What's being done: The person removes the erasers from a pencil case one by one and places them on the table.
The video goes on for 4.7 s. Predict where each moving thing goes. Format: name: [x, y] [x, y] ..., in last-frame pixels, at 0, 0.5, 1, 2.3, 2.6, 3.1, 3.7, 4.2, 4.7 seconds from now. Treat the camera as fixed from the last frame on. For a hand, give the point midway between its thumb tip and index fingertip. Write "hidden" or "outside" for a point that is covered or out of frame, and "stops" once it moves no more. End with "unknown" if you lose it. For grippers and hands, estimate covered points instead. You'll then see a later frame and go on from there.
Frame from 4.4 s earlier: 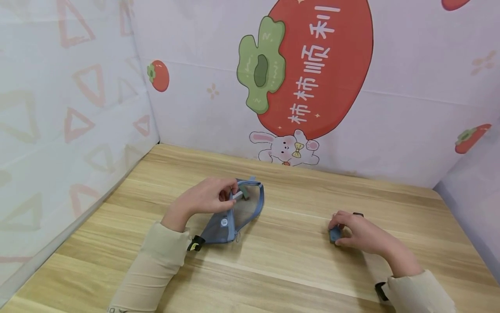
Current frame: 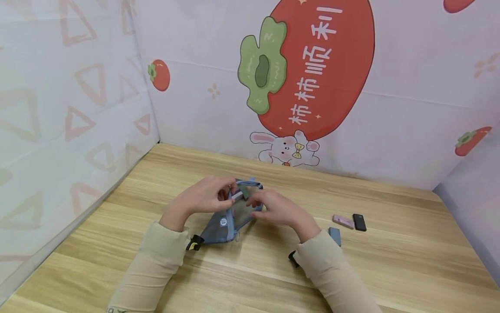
right hand: [249, 211] [241, 211] [234, 213] [233, 215] [233, 215] [235, 214] [237, 213] [242, 210] [243, 210]

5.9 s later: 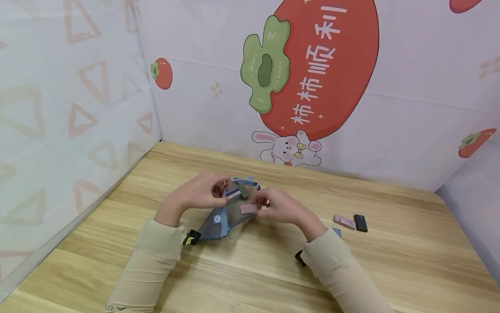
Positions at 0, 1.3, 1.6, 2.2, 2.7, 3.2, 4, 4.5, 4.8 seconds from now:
pink eraser: [249, 209] [262, 214] [266, 215] [274, 216] [281, 217] [291, 216] [308, 216] [320, 216] [329, 217]
right hand: [255, 212] [267, 217] [271, 218] [279, 220] [287, 221] [298, 220] [315, 220] [328, 222] [337, 224]

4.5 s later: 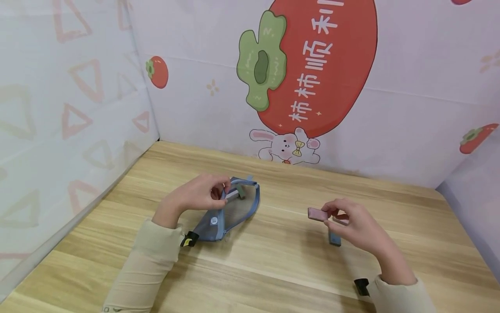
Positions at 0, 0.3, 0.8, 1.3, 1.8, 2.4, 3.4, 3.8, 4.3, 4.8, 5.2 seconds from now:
pink eraser: [318, 215] [327, 216] [336, 218] [345, 221] [352, 225] [354, 228] [350, 234] stops
right hand: [326, 221] [335, 223] [344, 224] [353, 227] [360, 230] [362, 234] [358, 239] [358, 240] [359, 240] [357, 232] [343, 223]

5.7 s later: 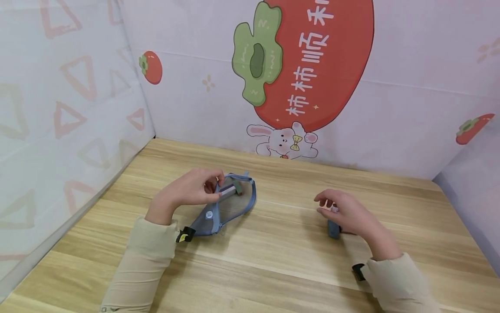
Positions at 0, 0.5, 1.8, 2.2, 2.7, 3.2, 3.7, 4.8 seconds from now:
right hand: [318, 208] [295, 200] [257, 198] [247, 198] [241, 197] [233, 197] [228, 196] [228, 196]

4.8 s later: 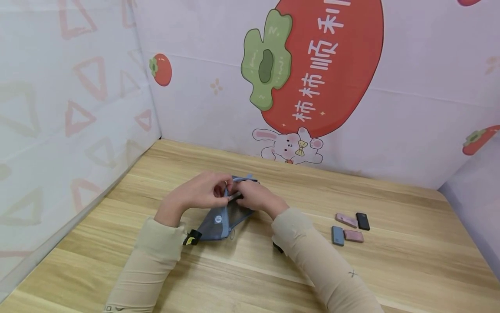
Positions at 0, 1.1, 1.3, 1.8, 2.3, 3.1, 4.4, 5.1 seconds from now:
pale lavender-white eraser: [233, 197] [233, 200] [233, 201] [233, 202] [235, 201] [237, 201] [243, 205] [249, 206]
right hand: [233, 199] [234, 200] [234, 201] [234, 203] [235, 202] [238, 204] [246, 207] [252, 210]

